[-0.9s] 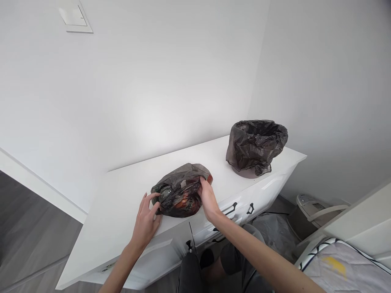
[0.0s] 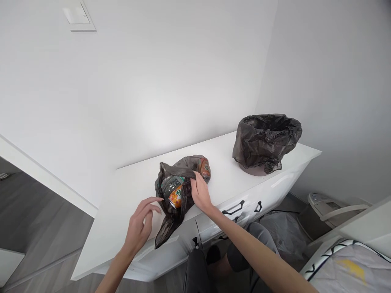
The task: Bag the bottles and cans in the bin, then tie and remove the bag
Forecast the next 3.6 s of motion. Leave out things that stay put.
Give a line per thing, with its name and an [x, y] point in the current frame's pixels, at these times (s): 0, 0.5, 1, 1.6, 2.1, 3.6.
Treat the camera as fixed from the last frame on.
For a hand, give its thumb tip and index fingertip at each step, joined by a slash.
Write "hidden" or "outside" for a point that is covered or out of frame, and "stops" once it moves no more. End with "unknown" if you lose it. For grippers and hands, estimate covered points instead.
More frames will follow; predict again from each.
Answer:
orange soda can: [175, 198] [179, 194] [131, 199] [122, 191] [126, 184] [126, 184]
left hand: [154, 213]/[164, 213] [180, 201]/[178, 189] [138, 202]/[130, 199] [131, 187]/[113, 186] [138, 188]/[127, 185] unknown
right hand: [193, 178]/[188, 171] [208, 177]/[207, 181] [208, 178]/[207, 183] stops

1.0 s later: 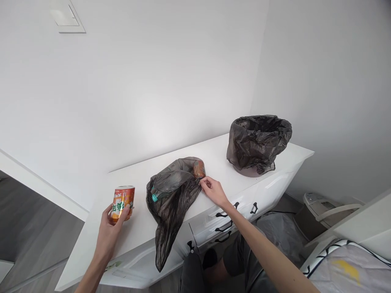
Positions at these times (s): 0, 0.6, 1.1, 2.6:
orange soda can: [122, 203] [114, 196] [116, 189] [116, 189]
left hand: [129, 207]/[121, 203] [122, 191]/[104, 191] [128, 193]/[116, 190] unknown

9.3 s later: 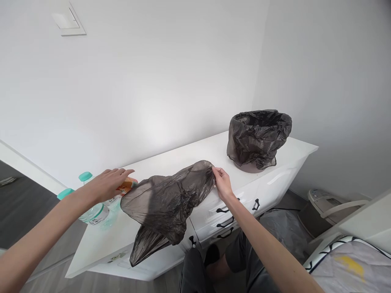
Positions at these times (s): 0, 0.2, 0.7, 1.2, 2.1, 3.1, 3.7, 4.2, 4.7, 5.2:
loose black plastic bag: [168, 203] [168, 204] [171, 205] [171, 205] [189, 199] [189, 193] [198, 194] [199, 198] [192, 195] [180, 197]
right hand: [213, 167]/[211, 171] [213, 167]/[211, 171] [212, 166]/[211, 170] [212, 168]/[211, 172] [243, 173]/[241, 171] [230, 184]/[233, 174] [228, 175]/[233, 171] [240, 205]/[233, 182] [239, 205]/[222, 187] [226, 205]/[217, 202]

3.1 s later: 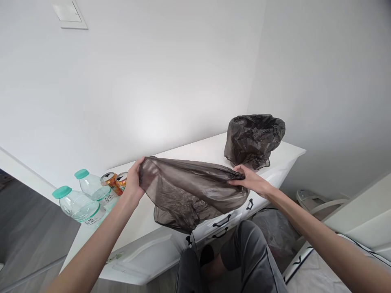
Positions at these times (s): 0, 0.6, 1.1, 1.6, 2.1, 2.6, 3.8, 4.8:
loose black plastic bag: [191, 191] [198, 193] [200, 196] [193, 193] [181, 195] [178, 193] [177, 202] [170, 205]
left hand: [148, 159]/[151, 161] [189, 198]/[190, 183] [180, 238]/[189, 206] [155, 219]/[171, 212] [152, 193]/[155, 192] [194, 194]/[195, 179] [187, 217]/[196, 205] [158, 202]/[157, 212]
right hand: [229, 182]/[232, 173] [227, 174]/[231, 170] [239, 203]/[232, 180] [237, 203]/[222, 185] [225, 204]/[216, 201] [214, 186]/[214, 180] [181, 182]/[177, 183] [182, 200]/[178, 196]

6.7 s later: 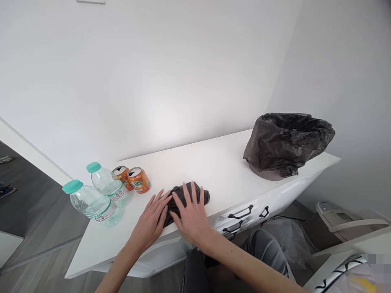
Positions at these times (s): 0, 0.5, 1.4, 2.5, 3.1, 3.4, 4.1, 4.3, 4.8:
loose black plastic bag: [187, 199] [201, 169] [228, 146] stops
small bin with black liner: [286, 146] [286, 146] [286, 146] [286, 146] [286, 146] [286, 146] [286, 146] [280, 147] [221, 161]
left hand: [168, 212]/[175, 197] [165, 206]/[164, 192] [177, 198]/[177, 186] [191, 192]/[189, 179] [190, 192]/[188, 180] [190, 193]/[188, 181] [190, 196]/[189, 184] [190, 196]/[189, 184] [189, 196]/[186, 182]
right hand: [172, 213]/[175, 192] [190, 181]/[192, 170] [224, 150]/[226, 144] unknown

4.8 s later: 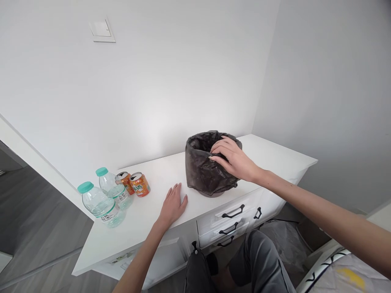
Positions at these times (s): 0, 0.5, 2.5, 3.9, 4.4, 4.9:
clear bottle with teal cap: [113, 186] [113, 186] [113, 186] [113, 186] [145, 163] [190, 131]
clear bottle with teal cap: [100, 203] [100, 203] [191, 143] hidden hidden hidden
small bin with black liner: [211, 164] [201, 168] [202, 165] stops
left hand: [186, 197]/[183, 185] [185, 197]/[183, 185] [205, 130]/[201, 119] unknown
right hand: [215, 158]/[212, 157] [210, 174]/[211, 146] [232, 175]/[230, 178] stops

